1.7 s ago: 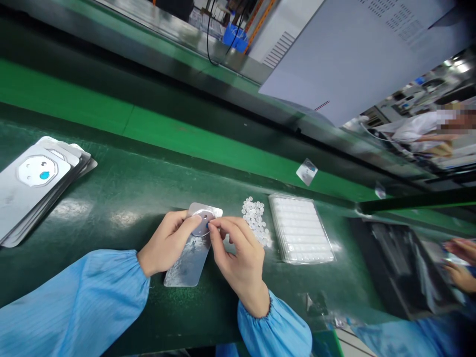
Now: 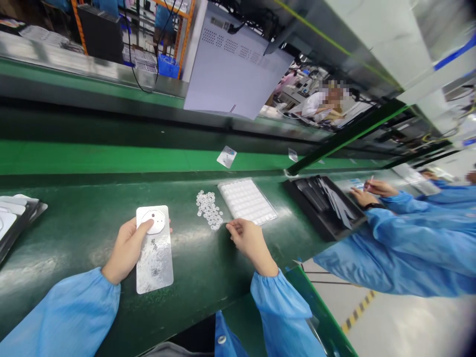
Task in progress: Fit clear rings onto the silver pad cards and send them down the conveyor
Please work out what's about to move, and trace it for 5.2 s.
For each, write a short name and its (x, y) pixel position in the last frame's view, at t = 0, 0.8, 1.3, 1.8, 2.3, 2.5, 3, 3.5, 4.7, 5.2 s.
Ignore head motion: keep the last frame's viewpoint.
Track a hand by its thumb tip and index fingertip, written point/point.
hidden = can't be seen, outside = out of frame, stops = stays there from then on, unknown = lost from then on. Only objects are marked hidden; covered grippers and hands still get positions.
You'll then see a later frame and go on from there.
silver pad card: (154, 249) (111, 316) (153, 301) outside (232, 308) (210, 280) (173, 269) (162, 263) (159, 251) (157, 247)
small clear ring: (227, 225) (204, 238) (180, 252) (216, 303) (227, 275) (216, 264) (191, 259) (182, 250) (167, 236) (163, 234)
left hand: (158, 219)/(164, 217) (157, 223)/(162, 207) (185, 261)/(187, 249) (222, 308)/(211, 295) (228, 281)/(227, 275) (214, 268)/(216, 265) (181, 265)/(193, 257) (175, 257)/(183, 248) (166, 245)/(146, 209) (163, 238)/(152, 209)
right hand: (227, 226)/(228, 230) (194, 248)/(194, 245) (186, 254)/(177, 255) (227, 312)/(218, 318) (233, 285)/(227, 285) (220, 266)/(215, 273) (191, 258)/(188, 268) (181, 252)/(183, 262) (170, 238)/(170, 246) (162, 232)/(176, 236)

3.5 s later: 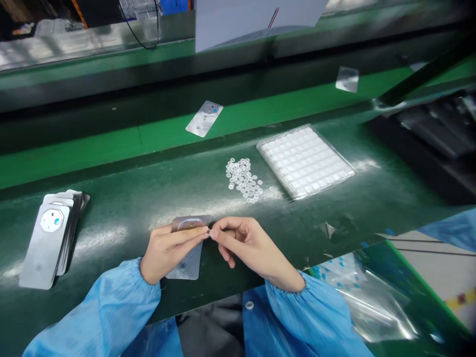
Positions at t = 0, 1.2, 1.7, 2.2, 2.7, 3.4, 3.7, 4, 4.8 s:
silver pad card: (187, 248) (183, 236) (180, 233) (123, 192) (38, 131) stops
silver pad card: (204, 118) (204, 118) (204, 118) (204, 118) (204, 118) (189, 212) (178, 223) (176, 224) (182, 228)
small clear ring: (209, 232) (193, 217) (188, 215) hidden hidden hidden hidden hidden hidden
left hand: (203, 239)/(209, 230) (193, 226)/(168, 192) (188, 220)/(174, 191) unknown
right hand: (206, 237)/(212, 243) (196, 219)/(197, 226) (187, 214)/(203, 216) (229, 215)/(218, 227) (225, 228)/(221, 241) (186, 207)/(189, 221) (182, 224)/(193, 239) (204, 200)/(198, 200) (195, 213)/(187, 213)

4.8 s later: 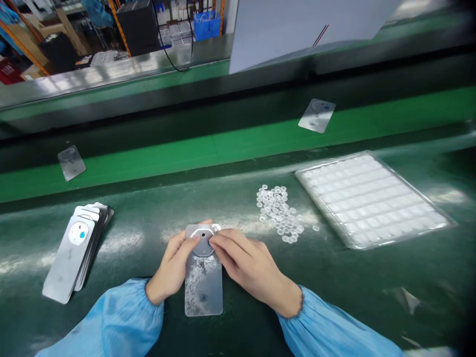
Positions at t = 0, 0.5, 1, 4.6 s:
silver pad card: (317, 115) (317, 115) (317, 115) (120, 292)
left hand: (200, 234)/(210, 224) (199, 231)/(204, 217) (205, 240)/(196, 211) (157, 293)/(160, 203)

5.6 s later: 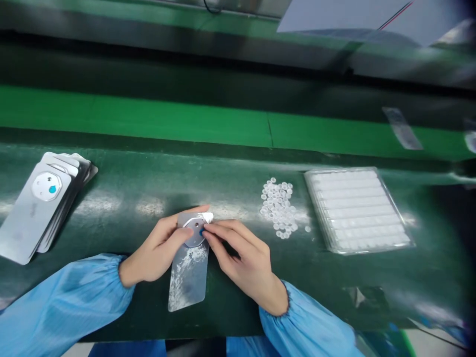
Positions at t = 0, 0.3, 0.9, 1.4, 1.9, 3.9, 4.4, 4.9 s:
silver pad card: (402, 128) (402, 128) (402, 128) (402, 128) (402, 128) (336, 102) (305, 117) (296, 108)
left hand: (196, 227)/(208, 211) (197, 226)/(211, 213) (195, 221)/(206, 211) (196, 222)/(208, 211) (191, 215)/(200, 206) unknown
right hand: (211, 236)/(199, 227) (211, 235)/(199, 230) (211, 233)/(202, 229) (210, 234)/(201, 233) (218, 225)/(214, 233) (373, 123)/(385, 127) (322, 91)/(351, 108) (292, 87)/(315, 108)

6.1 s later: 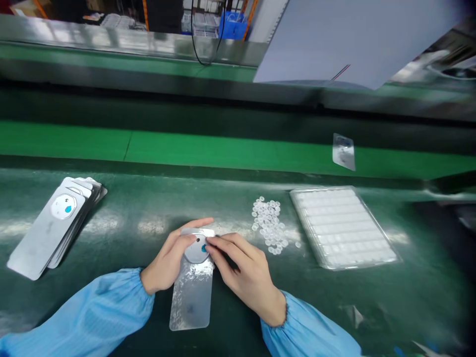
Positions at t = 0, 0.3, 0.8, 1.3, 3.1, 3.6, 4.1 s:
silver pad card: (193, 280) (192, 279) (189, 284) (191, 281) (196, 258) (383, 289) outside
left hand: (197, 233)/(212, 222) (195, 230)/(213, 224) (190, 220)/(210, 219) (193, 226)/(213, 221) (213, 237)/(196, 209) unknown
right hand: (212, 247)/(205, 241) (211, 250)/(205, 247) (212, 248)/(203, 250) (210, 249)/(203, 249) outside (446, 309)/(382, 288) outside

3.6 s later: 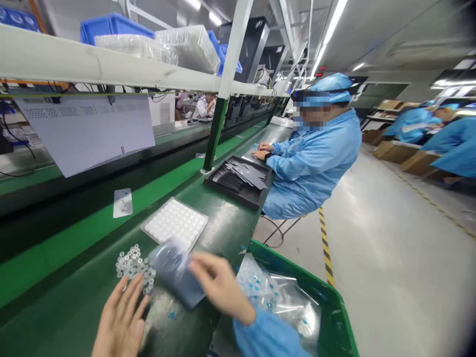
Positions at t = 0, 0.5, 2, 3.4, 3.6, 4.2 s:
silver pad card: (178, 272) (232, 173) hidden hidden hidden hidden
silver pad card: (123, 202) (123, 202) outside outside outside outside
right hand: (190, 260)/(186, 267) (227, 175)/(230, 170) outside (150, 307)/(157, 307) (255, 276)/(264, 280) (147, 292)/(148, 296)

